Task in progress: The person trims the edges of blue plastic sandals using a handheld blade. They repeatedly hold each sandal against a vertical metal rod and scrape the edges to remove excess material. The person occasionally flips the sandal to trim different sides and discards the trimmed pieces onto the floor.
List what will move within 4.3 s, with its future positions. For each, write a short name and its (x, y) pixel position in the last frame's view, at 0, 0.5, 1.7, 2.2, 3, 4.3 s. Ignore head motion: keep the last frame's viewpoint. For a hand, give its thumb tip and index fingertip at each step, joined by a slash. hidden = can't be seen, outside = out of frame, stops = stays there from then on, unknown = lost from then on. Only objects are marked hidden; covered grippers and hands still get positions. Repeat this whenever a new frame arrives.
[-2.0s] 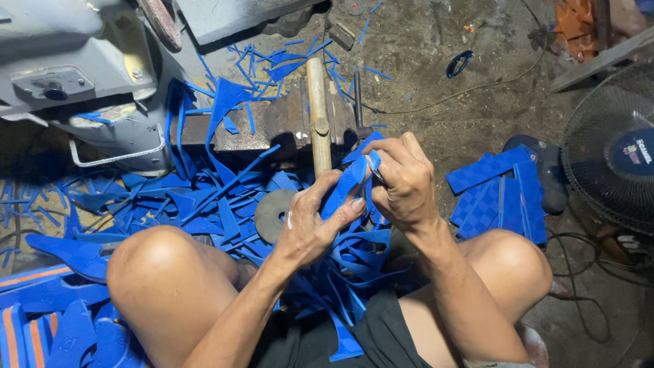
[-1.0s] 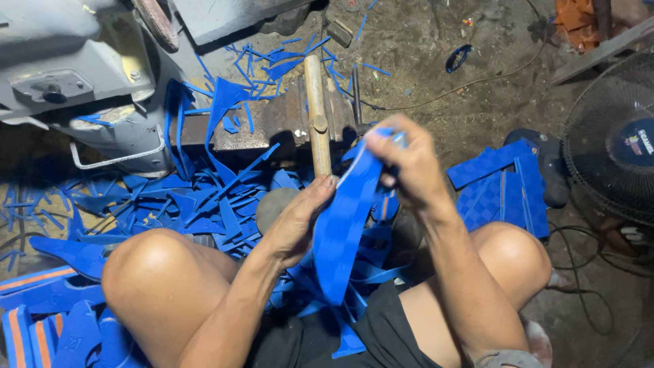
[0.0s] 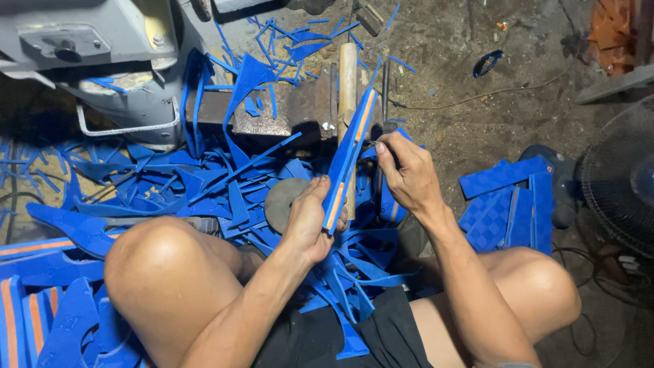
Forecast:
blue foam sandal piece with orange stripe and curved notch: (348, 158) (351, 162) (363, 151) (380, 146) (346, 119) (344, 191)
blue-handled utility knife: (382, 149) (376, 151) (375, 213) (381, 234) (424, 246) (400, 170)
left hand: (325, 177)/(335, 184) (327, 176)/(342, 184) (327, 171)/(341, 179) (330, 167)/(347, 173) (308, 145)/(319, 144) (330, 185)/(342, 183)
right hand: (379, 147)/(379, 145) (372, 150)/(374, 148) (361, 163)/(350, 171) (360, 189)/(359, 204) (404, 199)/(400, 212) (399, 167)/(396, 168)

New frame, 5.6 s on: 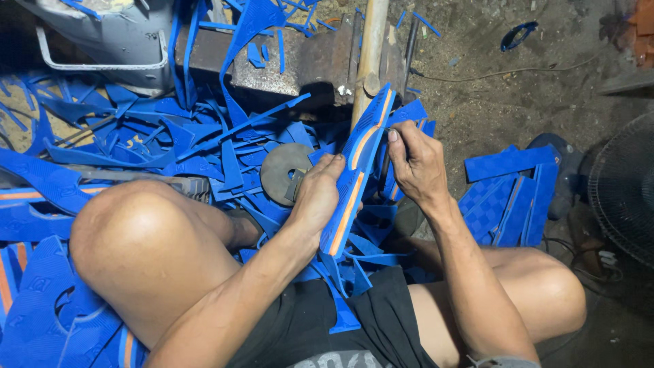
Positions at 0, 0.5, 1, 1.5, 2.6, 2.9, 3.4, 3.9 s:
blue foam sandal piece with orange stripe and curved notch: (357, 170) (356, 170) (358, 166) (372, 159) (407, 165) (353, 128) (363, 171) (369, 179)
blue-handled utility knife: (394, 139) (392, 145) (379, 191) (386, 217) (412, 251) (427, 231) (418, 161) (394, 162)
left hand: (340, 155)/(353, 165) (340, 155)/(354, 164) (341, 150)/(357, 165) (351, 144)/(368, 146) (372, 160)/(382, 145) (330, 112)/(339, 101) (366, 128)/(360, 122) (360, 129)/(368, 112)
right hand: (392, 133)/(390, 132) (385, 135)/(386, 141) (377, 145)/(363, 150) (378, 165)/(362, 175) (385, 210)/(387, 229) (421, 199)/(408, 203) (408, 156)/(419, 150) (393, 169)/(400, 142)

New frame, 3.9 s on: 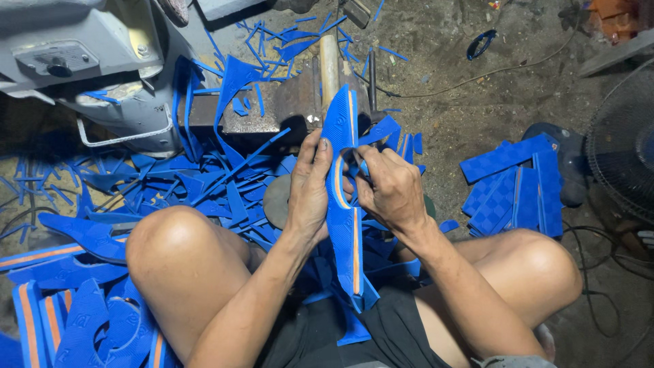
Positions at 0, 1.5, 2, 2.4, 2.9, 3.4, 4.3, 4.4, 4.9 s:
blue foam sandal piece with orange stripe and curved notch: (342, 186) (349, 215) (335, 221) (291, 111) (269, 111) (269, 108) (328, 133) (314, 127) (327, 166)
blue-handled utility knife: (361, 167) (392, 129) (420, 129) (403, 140) (345, 196) (343, 198) (376, 149) (379, 161) (363, 177)
left hand: (323, 144)/(330, 131) (340, 164)/(354, 155) (347, 168)/(364, 164) (282, 124)/(306, 104) (269, 117)/(271, 111) (271, 120)/(273, 117) (307, 141)/(326, 148) (296, 142)/(315, 143) (301, 124)/(320, 128)
right hand: (363, 174)/(360, 149) (372, 132)/(365, 125) (408, 135)/(386, 125) (373, 141)/(376, 135) (351, 199)/(338, 181) (344, 197)/(339, 184) (361, 153)/(353, 145) (353, 165)/(349, 163) (363, 180)/(355, 159)

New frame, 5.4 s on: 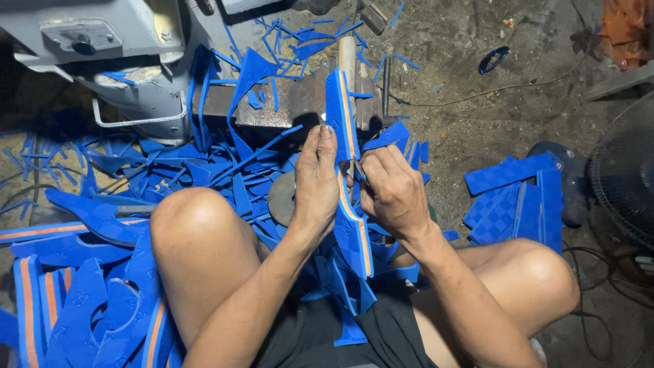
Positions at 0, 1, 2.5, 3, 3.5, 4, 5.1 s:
blue foam sandal piece with orange stripe and curved notch: (345, 174) (348, 215) (296, 90) (290, 96) (310, 103) (330, 113) (343, 126)
blue-handled utility knife: (362, 176) (423, 138) (374, 197) (353, 199) (354, 202) (359, 184) (369, 171)
left hand: (329, 131)/(344, 142) (360, 163)/(378, 172) (288, 106)/(321, 118) (283, 116)/(302, 111) (299, 121)/(323, 130) (316, 134)/(339, 144) (324, 140)/(347, 149)
right hand: (361, 177)/(364, 166) (408, 134)/(389, 124) (345, 197)/(356, 176) (355, 204)/(349, 188) (355, 196)/(352, 183) (349, 176)/(361, 165) (358, 167)/(368, 156)

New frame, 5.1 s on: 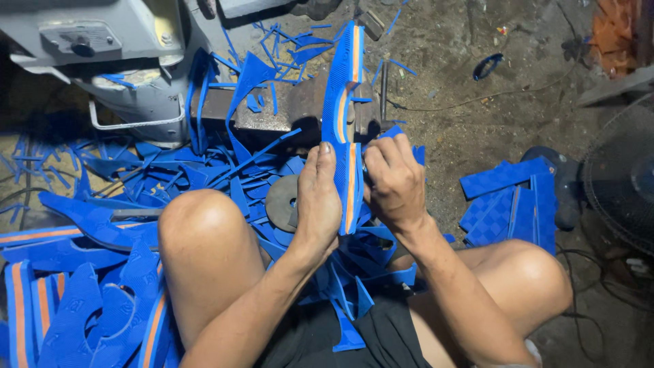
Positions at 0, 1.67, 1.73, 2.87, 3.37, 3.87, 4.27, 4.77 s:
blue foam sandal piece with orange stripe and curved notch: (342, 131) (210, 157) (308, 189) hidden hidden hidden hidden hidden
blue-handled utility knife: (368, 176) (547, 151) (583, 162) (645, 267) (596, 223) (442, 215) (428, 167) (412, 178)
rectangular blue checkered layered foam blank: (492, 218) hidden hidden (491, 227) (486, 193) (426, 153) (412, 122) (377, 135)
left hand: (323, 145)/(346, 154) (198, 190)/(177, 169) (247, 210)/(233, 191) (492, 239)/(472, 224) (471, 225)/(462, 219) (438, 222)/(432, 209) (392, 190)/(387, 175) (357, 120)/(376, 127)
right hand: (356, 171)/(367, 161) (517, 136)/(506, 136) (552, 140)/(540, 138) (623, 243)/(606, 236) (572, 200)/(569, 205) (434, 162)/(427, 160) (415, 143)/(409, 141) (394, 144)/(382, 146)

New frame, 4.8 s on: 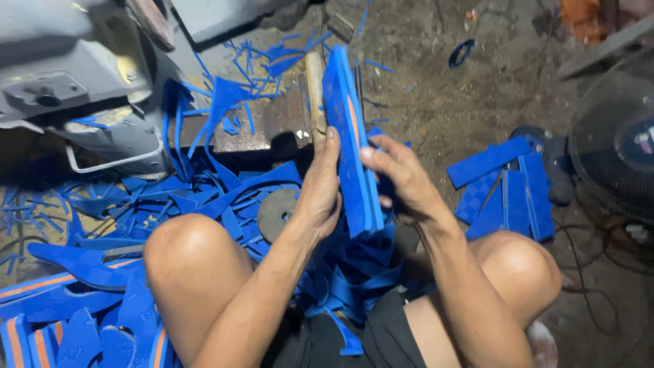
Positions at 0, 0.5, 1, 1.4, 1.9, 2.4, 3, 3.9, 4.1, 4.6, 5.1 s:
blue-handled utility knife: (386, 183) (365, 201) (367, 190) (377, 181) (377, 184) (363, 177) (361, 177) (399, 173) (397, 176) (391, 183) hidden
rectangular blue checkered layered foam blank: (350, 143) (300, 125) (301, 133) (307, 141) (312, 146) (308, 138) (303, 136) (341, 163) (349, 172) (342, 192) (338, 198)
left hand: (326, 133)/(347, 136) (269, 104)/(303, 107) (270, 118)/(301, 120) (276, 124)/(303, 123) (282, 126)/(304, 132) (284, 121)/(309, 130) (279, 124)/(302, 129) (316, 156)/(338, 158) (326, 160)/(346, 160) (325, 173)/(343, 180) (321, 179)/(339, 183)
right hand: (365, 152)/(356, 154) (361, 189)/(356, 178) (348, 193)/(338, 177) (350, 180)/(348, 175) (342, 192)/(337, 181) (349, 220)/(353, 212) (346, 217)/(340, 206) (353, 177)/(360, 178) (358, 173)/(368, 175) (357, 191)/(360, 185) (363, 177)/(356, 171)

